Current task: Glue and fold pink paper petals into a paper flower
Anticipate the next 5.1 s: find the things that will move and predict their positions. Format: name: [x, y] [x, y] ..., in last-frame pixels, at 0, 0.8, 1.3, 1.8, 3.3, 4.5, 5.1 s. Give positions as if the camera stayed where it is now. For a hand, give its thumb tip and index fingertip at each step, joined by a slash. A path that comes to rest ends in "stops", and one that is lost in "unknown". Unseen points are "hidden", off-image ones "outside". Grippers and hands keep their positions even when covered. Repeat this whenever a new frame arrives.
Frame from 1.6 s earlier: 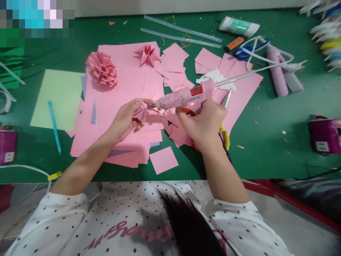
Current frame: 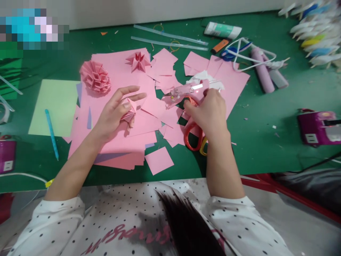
pink hot glue gun: [195, 91] [186, 96] stops
small pink folded paper flower: [128, 111] [141, 114] [138, 113] [132, 113] [132, 115] [141, 121] [142, 122]
left hand: [133, 102]/[138, 90] [146, 106]/[154, 93] [144, 107]/[152, 93] [135, 101]/[146, 94] [131, 99]/[148, 98] [147, 114]/[153, 116] [149, 114]/[153, 116]
right hand: [183, 103]/[196, 97] [152, 118]/[146, 113] [160, 108]/[159, 111] [175, 96]/[174, 98] [170, 104]/[168, 108] [148, 124]/[147, 122] [148, 125]/[145, 122]

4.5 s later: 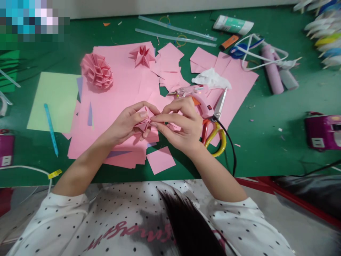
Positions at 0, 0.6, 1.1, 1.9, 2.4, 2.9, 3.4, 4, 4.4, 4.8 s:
small pink folded paper flower: [145, 119] [145, 120] [146, 121] [145, 120] [145, 120] [145, 120] [144, 114] [147, 109] [149, 112] [148, 113]
left hand: [152, 112]/[157, 114] [154, 113]/[157, 114] [154, 112]/[158, 115] [155, 112]/[158, 115] [154, 113]/[158, 115] [154, 113]/[158, 115] [142, 101]/[157, 103] [149, 110]/[151, 89] [152, 118]/[154, 100] [147, 113]/[155, 95]
right hand: [152, 122]/[151, 121] [151, 123]/[149, 120] [151, 122]/[149, 120] [151, 123]/[148, 121] [152, 122]/[150, 122] [151, 123]/[150, 121] [158, 117]/[155, 113] [153, 120]/[157, 105] [152, 122]/[154, 110] [156, 119]/[154, 111]

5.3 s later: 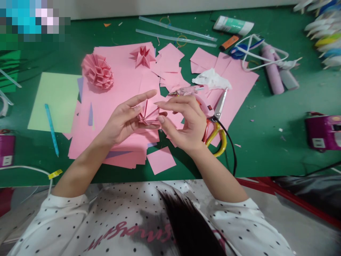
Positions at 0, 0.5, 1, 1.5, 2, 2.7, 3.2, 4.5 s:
small pink folded paper flower: [149, 114] [150, 113] [150, 114] [151, 113] [151, 110] [150, 107] [150, 106] [152, 112]
left hand: [145, 104]/[156, 93] [142, 101]/[153, 89] [146, 107]/[155, 99] [144, 104]/[155, 98] [155, 125]/[157, 95] [154, 124]/[154, 91] [153, 123]/[151, 90] [159, 123]/[159, 100]
right hand: [159, 117]/[159, 108] [160, 119]/[159, 106] [157, 118]/[158, 107] [163, 116]/[163, 113] [166, 113]/[163, 113] [162, 111]/[163, 109] [157, 119]/[162, 103] [159, 115]/[157, 113]

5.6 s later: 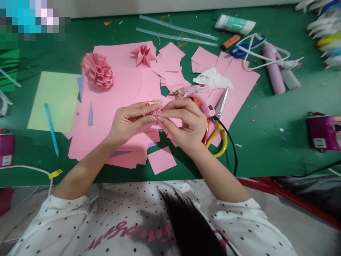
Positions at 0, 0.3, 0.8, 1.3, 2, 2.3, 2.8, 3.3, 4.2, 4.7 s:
small pink folded paper flower: [153, 112] [153, 112] [152, 112] [150, 113] [155, 113] [165, 104] [159, 106] [152, 109] [150, 110] [150, 112]
left hand: [159, 122]/[161, 106] [158, 121]/[161, 105] [156, 120]/[162, 99] [152, 120]/[165, 98] [158, 121]/[161, 96] [153, 122]/[152, 91] [162, 131]/[152, 91] [158, 118]/[156, 96] [157, 118]/[153, 101] [156, 115]/[155, 103]
right hand: [158, 117]/[156, 116] [158, 117]/[156, 117] [158, 115]/[156, 116] [159, 115]/[157, 115] [159, 114]/[158, 109] [165, 111]/[166, 108] [165, 108]/[163, 106] [157, 114]/[156, 111] [158, 116]/[157, 115] [158, 117]/[156, 115]

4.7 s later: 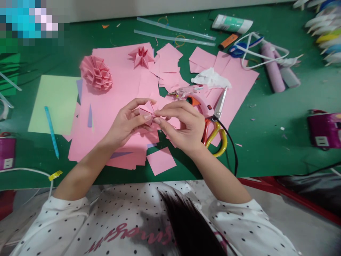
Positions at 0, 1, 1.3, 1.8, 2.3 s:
left hand: [154, 116]/[153, 104] [156, 117]/[149, 106] [156, 116]/[151, 105] [159, 122]/[150, 105] [153, 115]/[146, 99]
right hand: [156, 118]/[154, 117] [161, 113]/[160, 116] [159, 115]/[159, 118] [158, 117]/[156, 117] [178, 106]/[171, 114]

